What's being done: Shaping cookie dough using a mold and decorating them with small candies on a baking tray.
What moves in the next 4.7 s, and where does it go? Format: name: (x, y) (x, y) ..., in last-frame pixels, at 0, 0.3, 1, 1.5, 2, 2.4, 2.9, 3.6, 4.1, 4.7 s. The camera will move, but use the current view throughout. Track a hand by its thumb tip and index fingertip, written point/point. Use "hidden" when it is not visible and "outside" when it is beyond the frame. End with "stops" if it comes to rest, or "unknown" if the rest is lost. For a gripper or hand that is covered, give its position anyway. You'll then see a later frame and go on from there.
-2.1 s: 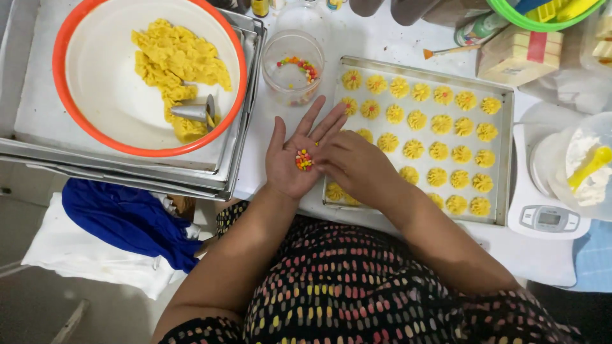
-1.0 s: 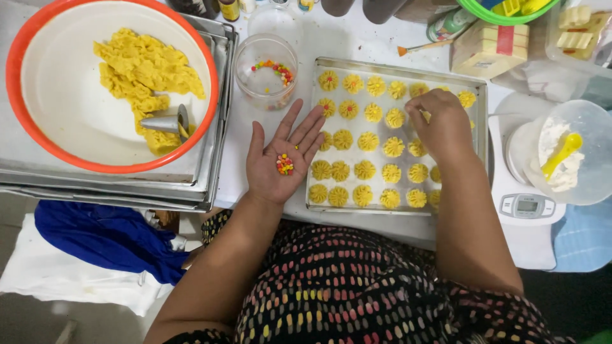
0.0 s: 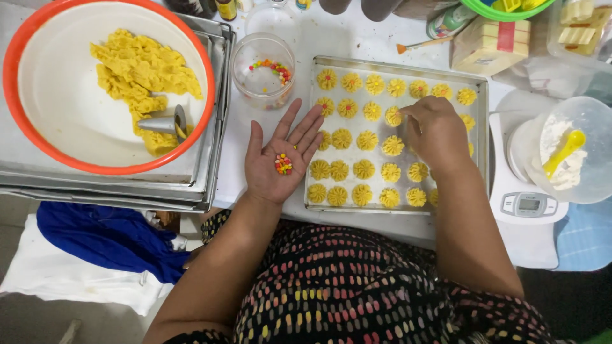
right hand: (409, 120)/(402, 114) (411, 123)/(402, 117) (409, 120)/(401, 118) (410, 118)/(400, 114) (293, 154)/(288, 150) (290, 154)/(289, 152) (357, 123)/(357, 118) (432, 117)/(432, 114) (434, 120)/(434, 115) (433, 121)/(426, 117)

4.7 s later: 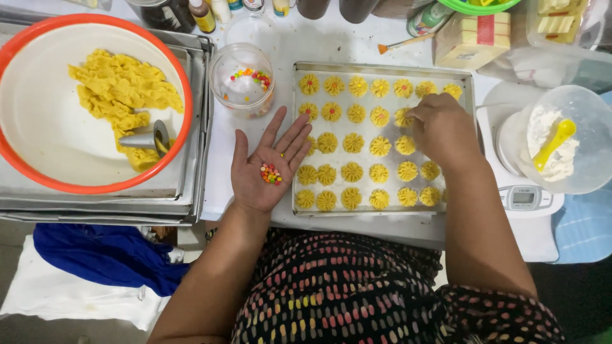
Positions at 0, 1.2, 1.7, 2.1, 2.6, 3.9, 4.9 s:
right hand: (418, 120)/(410, 117) (273, 168)/(268, 162) (423, 107)/(423, 102) (437, 113)/(435, 110) (434, 111)/(434, 110) (448, 118)/(436, 115) (271, 158)/(267, 154)

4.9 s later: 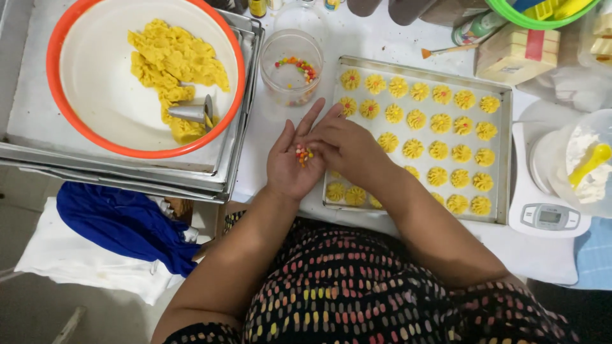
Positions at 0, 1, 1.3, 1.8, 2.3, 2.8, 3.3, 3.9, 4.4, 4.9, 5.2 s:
left hand: (290, 119)/(323, 99) (282, 112)/(335, 100) (282, 113)/(334, 102) (283, 117)/(333, 109) (283, 114)/(334, 105) (285, 110)/(335, 104) (284, 110)/(334, 104) (285, 114)/(335, 106) (287, 119)/(339, 111) stops
right hand: (310, 146)/(306, 142) (316, 142)/(319, 138) (319, 142)/(321, 138) (334, 132)/(337, 130) (478, 115)/(479, 112) (501, 132)/(495, 126) (503, 132)/(498, 124) (507, 137)/(498, 128) (508, 133)/(495, 124) (334, 148)/(330, 142) (327, 149)/(325, 147)

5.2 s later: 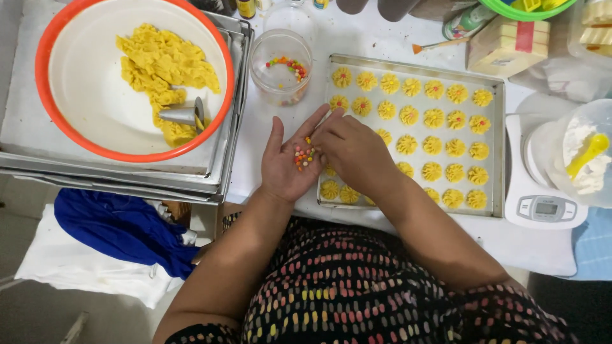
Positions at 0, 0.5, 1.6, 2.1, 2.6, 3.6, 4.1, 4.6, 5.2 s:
handful of small colorful candies: (304, 156) (304, 156) (286, 154) (288, 154) (288, 153) (296, 158) stops
left hand: (272, 115)/(329, 105) (273, 116)/(327, 106) (254, 119)/(302, 103) (255, 118)/(305, 102) (255, 118)/(304, 101) (269, 117)/(318, 109) (262, 116)/(314, 103) stops
right hand: (317, 145)/(316, 144) (311, 143)/(316, 140) (351, 133)/(353, 129) (337, 137)/(343, 136) (347, 142)/(347, 140) (306, 140)/(307, 136) (363, 134)/(365, 129) (358, 136)/(362, 135) (369, 143)/(364, 138)

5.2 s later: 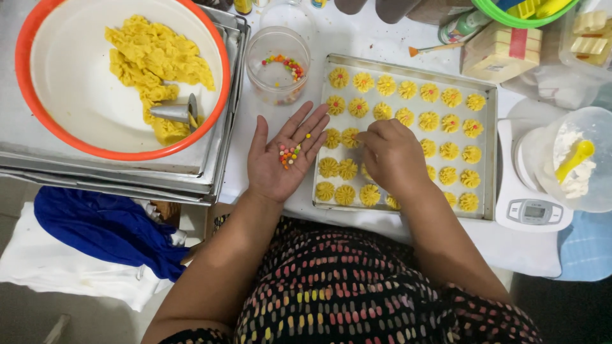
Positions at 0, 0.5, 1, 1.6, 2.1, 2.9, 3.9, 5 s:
right hand: (365, 144)/(361, 140) (367, 142)/(360, 136) (333, 142)/(326, 136) (310, 151)/(309, 147) (384, 142)/(384, 136) (393, 147)/(388, 141) (391, 142)/(385, 141) (343, 136)/(343, 134)

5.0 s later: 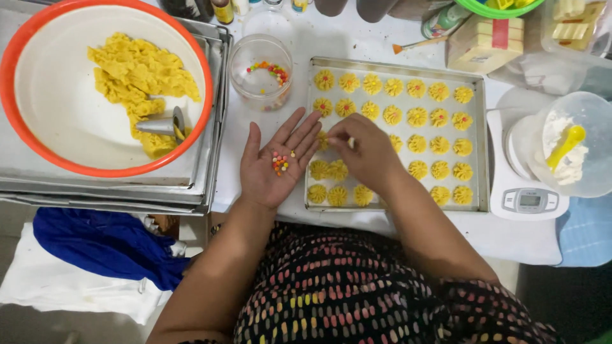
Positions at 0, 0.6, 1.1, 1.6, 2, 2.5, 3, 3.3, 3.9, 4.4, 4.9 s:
handful of small colorful candies: (280, 162) (280, 161) (280, 161) (279, 161) (289, 160) (294, 158) (292, 157) (293, 156) stops
left hand: (250, 122)/(303, 110) (250, 122)/(300, 108) (249, 121)/(300, 107) (249, 122)/(301, 107) (258, 119)/(311, 105) (265, 117)/(319, 103) (264, 116)/(317, 104) (266, 115)/(317, 103) (267, 111)/(318, 99) stops
right hand: (330, 140)/(331, 137) (396, 143)/(399, 142) (410, 147)/(402, 141) (406, 149)/(399, 144) (376, 139)/(369, 130) (303, 152)/(302, 147) (375, 130)/(374, 126) (430, 138)/(430, 136) (427, 142)/(424, 139) (435, 148)/(431, 143) (435, 150)/(426, 144)

